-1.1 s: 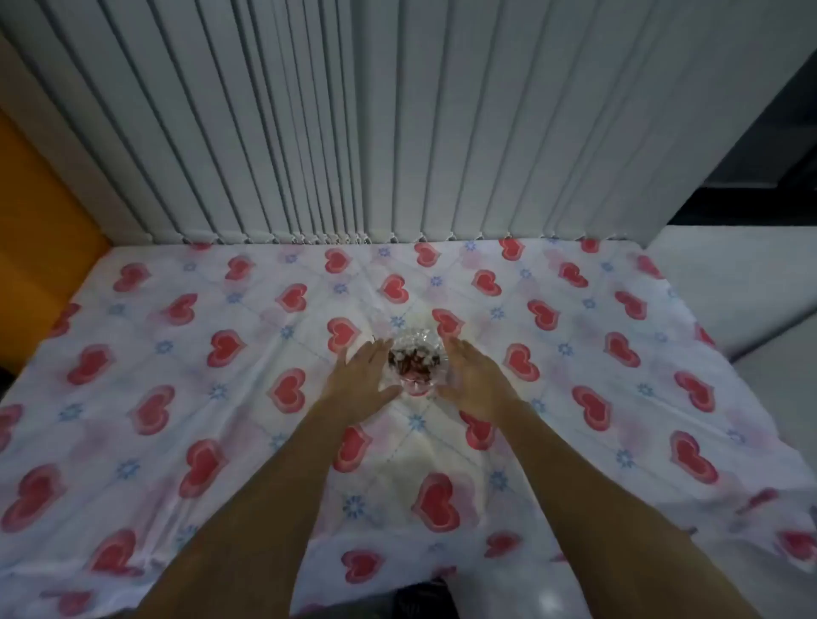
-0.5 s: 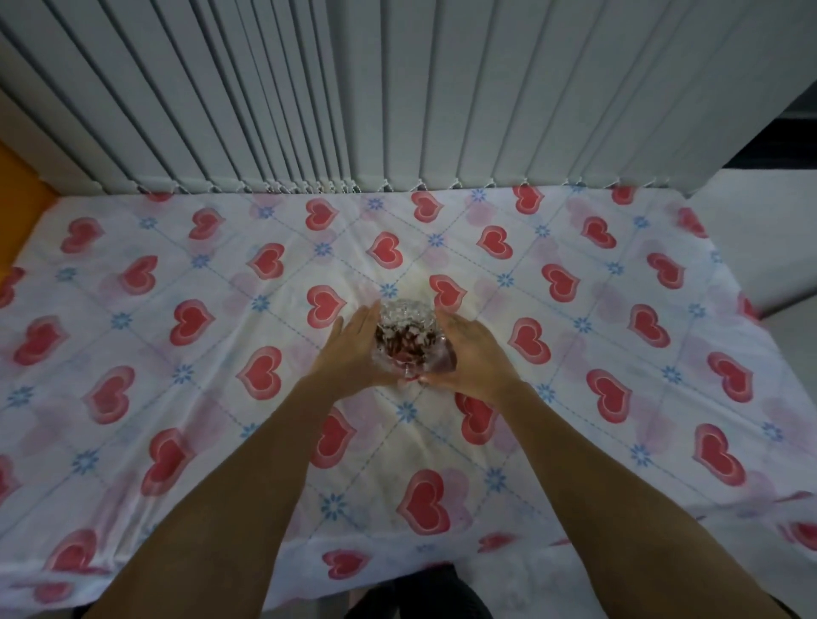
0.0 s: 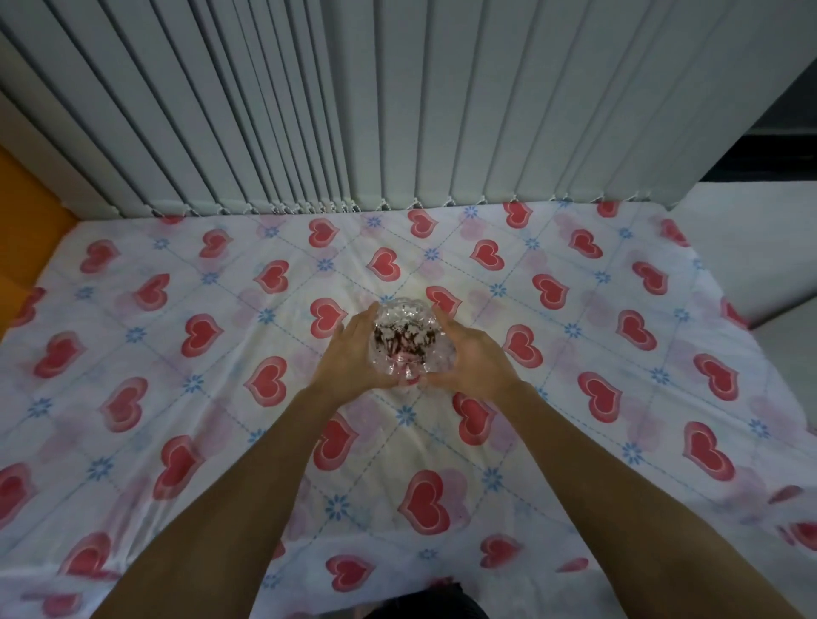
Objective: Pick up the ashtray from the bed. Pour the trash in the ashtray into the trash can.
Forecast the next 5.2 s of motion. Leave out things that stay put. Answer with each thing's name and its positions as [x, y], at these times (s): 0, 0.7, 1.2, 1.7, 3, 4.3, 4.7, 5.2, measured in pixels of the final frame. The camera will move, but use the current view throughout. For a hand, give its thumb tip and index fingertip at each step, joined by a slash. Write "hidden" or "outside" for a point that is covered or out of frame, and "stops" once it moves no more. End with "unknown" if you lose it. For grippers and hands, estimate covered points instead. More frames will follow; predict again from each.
clear glass ashtray: [407, 341] [412, 362] [553, 425] outside outside outside outside outside
left hand: [412, 380]/[375, 301] [416, 427]/[377, 302] [534, 501]/[520, 353] outside outside outside outside outside
right hand: [422, 378]/[437, 305] [425, 416]/[460, 310] [551, 489]/[621, 386] outside outside outside outside outside

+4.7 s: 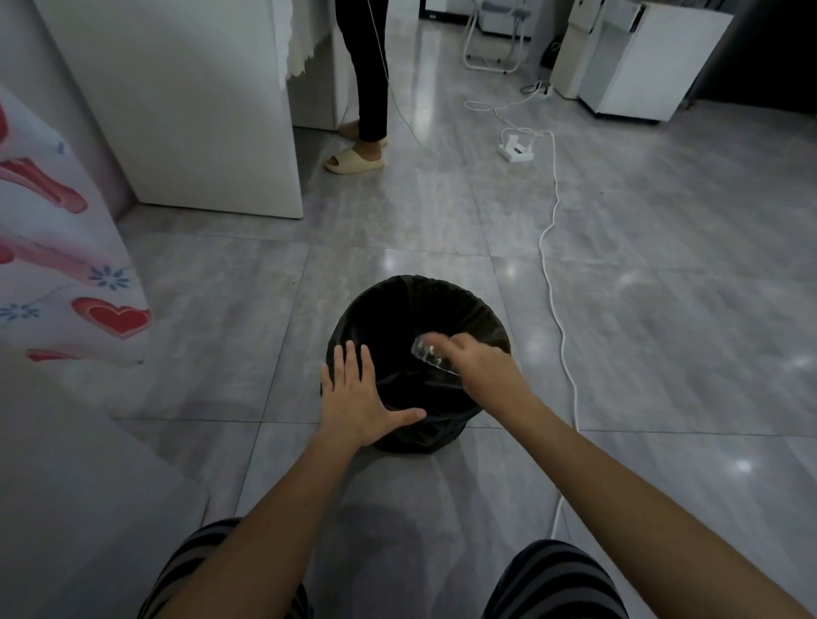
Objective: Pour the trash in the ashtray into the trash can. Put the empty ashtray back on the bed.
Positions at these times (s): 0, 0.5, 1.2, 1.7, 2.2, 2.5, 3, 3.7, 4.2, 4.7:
clear glass ashtray: [435, 356] [449, 406] [444, 391] [437, 400] [444, 374] [457, 346] [460, 347] [463, 333] outside hidden
left hand: [424, 410]/[361, 341] [430, 414]/[365, 345] [430, 414]/[369, 346] [429, 416]/[369, 347] [434, 410]/[375, 344] [445, 395]/[397, 331] [465, 392]/[426, 301] [475, 383]/[427, 295] outside unknown
right hand: [457, 364]/[429, 335] [453, 390]/[439, 380] [457, 365]/[439, 355] [443, 381]/[424, 369] [460, 358]/[443, 347] [471, 336]/[477, 312] [475, 351]/[478, 318] [472, 390]/[486, 283] outside unknown

